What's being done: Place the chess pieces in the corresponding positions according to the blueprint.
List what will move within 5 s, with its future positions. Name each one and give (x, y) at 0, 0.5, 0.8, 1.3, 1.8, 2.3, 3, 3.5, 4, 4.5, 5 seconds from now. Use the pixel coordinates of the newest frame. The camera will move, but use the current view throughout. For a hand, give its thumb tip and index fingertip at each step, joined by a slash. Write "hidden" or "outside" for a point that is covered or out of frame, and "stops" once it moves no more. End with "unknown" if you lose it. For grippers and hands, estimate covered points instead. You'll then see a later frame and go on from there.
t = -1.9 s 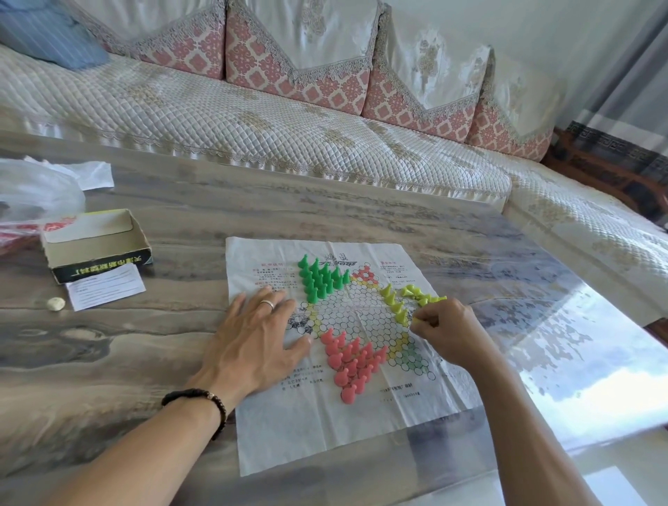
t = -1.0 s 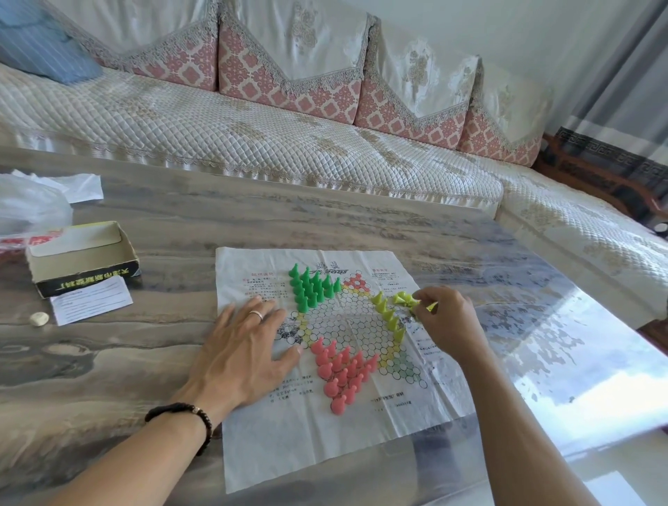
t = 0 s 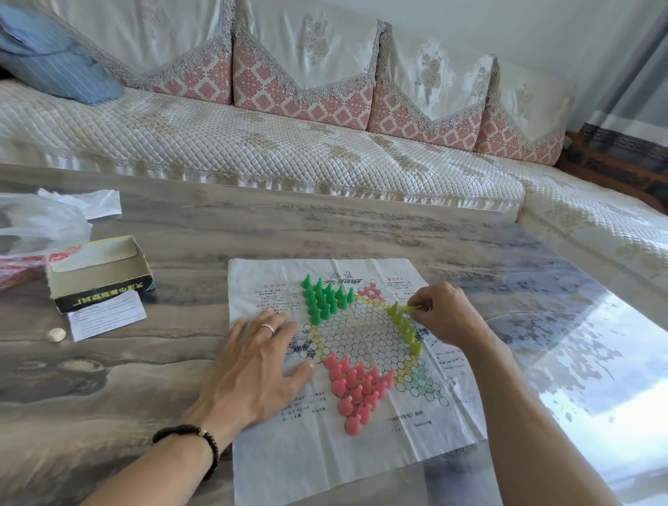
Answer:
yellow-green game peg: hidden hidden hidden hidden (439, 302) (420, 314) (410, 323) (411, 322) (411, 322) hidden hidden
yellow-green game peg: hidden hidden hidden hidden hidden hidden hidden (436, 315) (444, 304) (421, 325) (417, 332)
right hand: (416, 310)/(408, 307) (420, 315)/(407, 311) (416, 314)/(403, 309) (419, 307)/(409, 293) (429, 295)/(426, 292) (421, 313)/(416, 312) (424, 322)/(416, 316) (435, 317)/(433, 307) (441, 303)/(436, 302) (426, 326)/(420, 327) (419, 332)/(420, 330)

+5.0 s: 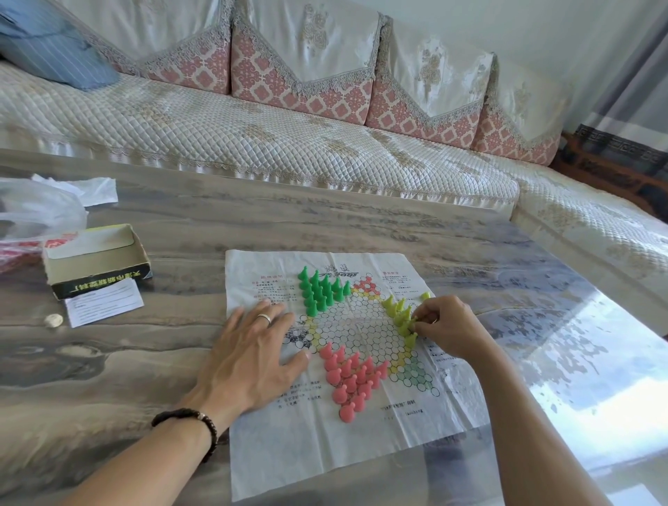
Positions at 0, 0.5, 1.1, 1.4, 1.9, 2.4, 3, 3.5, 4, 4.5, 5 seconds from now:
yellow-green game peg: hidden (445, 323) (441, 324) (449, 311) (420, 327) (416, 329) (417, 332) (417, 332) hidden hidden hidden
yellow-green game peg: hidden hidden hidden hidden hidden hidden hidden hidden (426, 308) (410, 312) (409, 310)
right hand: (413, 325)/(414, 323) (453, 315)/(444, 314) (450, 326)/(436, 320) (445, 312)/(440, 311) (422, 331)/(424, 335) (421, 335)/(418, 332) (464, 342)/(461, 338) (473, 339)/(464, 327) (432, 306)/(426, 303) (423, 305)/(409, 305) (447, 293)/(434, 288)

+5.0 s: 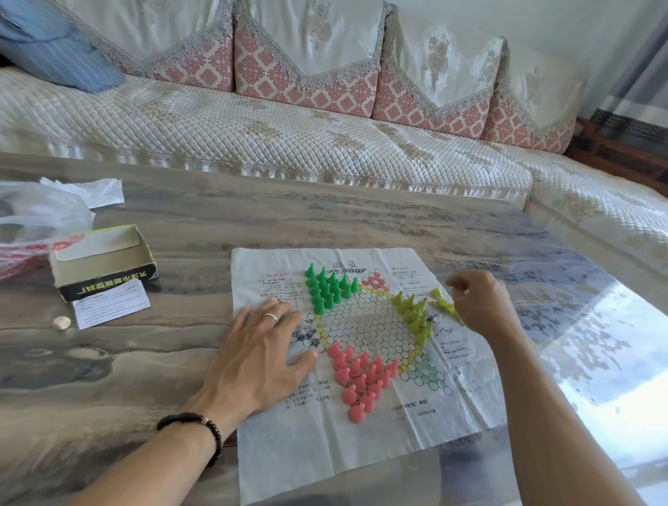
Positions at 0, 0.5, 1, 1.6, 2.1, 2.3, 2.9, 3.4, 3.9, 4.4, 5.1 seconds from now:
yellow-green game peg: hidden (436, 303) (440, 300) (426, 317) (426, 315) hidden hidden hidden hidden hidden hidden
yellow-green game peg: hidden hidden hidden hidden hidden hidden (455, 295) (457, 305) (430, 324) (432, 325) hidden
right hand: (459, 288)/(445, 284) (445, 299)/(438, 305) (439, 300)/(438, 304) (431, 311)/(430, 316) (471, 299)/(457, 293) (474, 305)/(464, 296) (456, 294)/(452, 289) (445, 302)/(443, 303) (437, 324)/(434, 326) (478, 312)/(472, 310) (465, 297)/(453, 297)

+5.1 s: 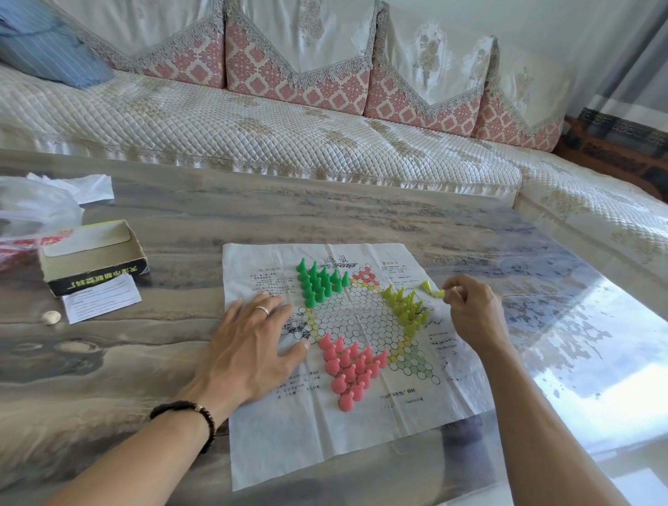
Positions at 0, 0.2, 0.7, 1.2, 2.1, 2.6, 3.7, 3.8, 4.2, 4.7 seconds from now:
yellow-green game peg: (441, 293) (443, 289) (423, 302) (419, 304) (418, 303) hidden hidden hidden hidden hidden
yellow-green game peg: hidden hidden hidden hidden (450, 271) (426, 313) (425, 314) hidden hidden hidden
yellow-green game peg: hidden hidden hidden hidden (441, 292) (441, 292) (445, 299) (444, 298) (432, 307) (430, 309)
left hand: (310, 338)/(294, 300) (309, 338)/(294, 297) (309, 339)/(294, 301) (308, 338)/(293, 298) (308, 338)/(293, 298) (308, 339)/(294, 299) (296, 350)/(296, 297) (295, 352)/(296, 296) (301, 362)/(300, 294) (301, 361)/(301, 301)
right hand: (452, 290)/(441, 290) (438, 287)/(442, 283) (430, 299)/(425, 298) (434, 299)/(419, 290) (446, 272)/(441, 266) (435, 309)/(432, 309) (446, 301)/(437, 295) (447, 300)/(440, 295) (439, 298)/(438, 299) (440, 305)/(435, 299)

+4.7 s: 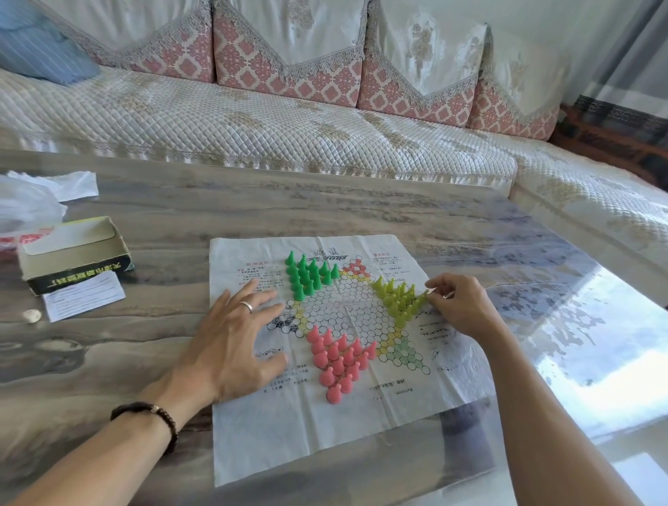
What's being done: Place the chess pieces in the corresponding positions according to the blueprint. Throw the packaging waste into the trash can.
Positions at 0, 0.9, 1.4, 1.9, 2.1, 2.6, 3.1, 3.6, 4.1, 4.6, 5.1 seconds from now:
yellow and black box lid: (75, 256) (75, 256) (75, 256) (75, 256) (75, 256) (58, 254) (18, 261) outside outside outside outside
printed paper slip: (83, 295) (83, 295) (78, 297) outside outside outside outside hidden hidden hidden hidden
small cream die: (31, 315) hidden hidden outside outside outside hidden hidden hidden hidden hidden
yellow-green game peg: (421, 299) (408, 310) hidden hidden hidden hidden hidden hidden hidden hidden hidden
left hand: (288, 355)/(289, 294) (102, 371)/(92, 329) (42, 303)/(40, 303) outside outside outside outside outside outside outside outside
right hand: (432, 295)/(426, 289) (186, 294)/(201, 247) (83, 296)/(118, 291) (22, 290)/(33, 313) outside (71, 282)/(66, 265) (33, 264)/(30, 264) outside outside outside/(18, 265) outside

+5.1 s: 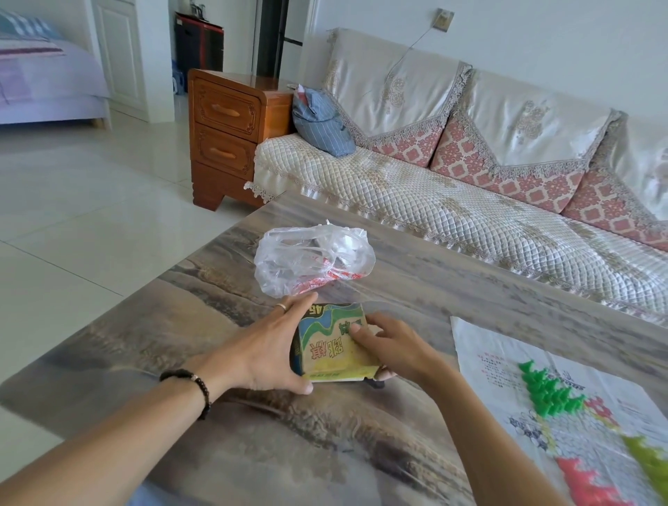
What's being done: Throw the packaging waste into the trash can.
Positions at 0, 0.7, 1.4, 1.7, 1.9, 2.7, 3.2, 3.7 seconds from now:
yellow and black box lid: (334, 343) (274, 337) (194, 278) (194, 278) (194, 278) (194, 278) hidden hidden
clear plastic bag with red print: (313, 259) (313, 259) (294, 259) (328, 261) (325, 273) (390, 269) outside hidden
crumpled white paper: (347, 238) (347, 238) (347, 238) (347, 238) (342, 237) (486, 255) outside hidden
left hand: (316, 392)/(319, 287) (275, 365)/(285, 306) (263, 272)/(263, 223) (317, 286)/(317, 237) (307, 284)/(315, 253) (401, 264)/(378, 265) unknown
right hand: (350, 321)/(347, 324) (284, 330)/(305, 316) (319, 246)/(327, 266) (370, 230)/(374, 234) (345, 233)/(362, 228) (521, 258)/(531, 273) unknown

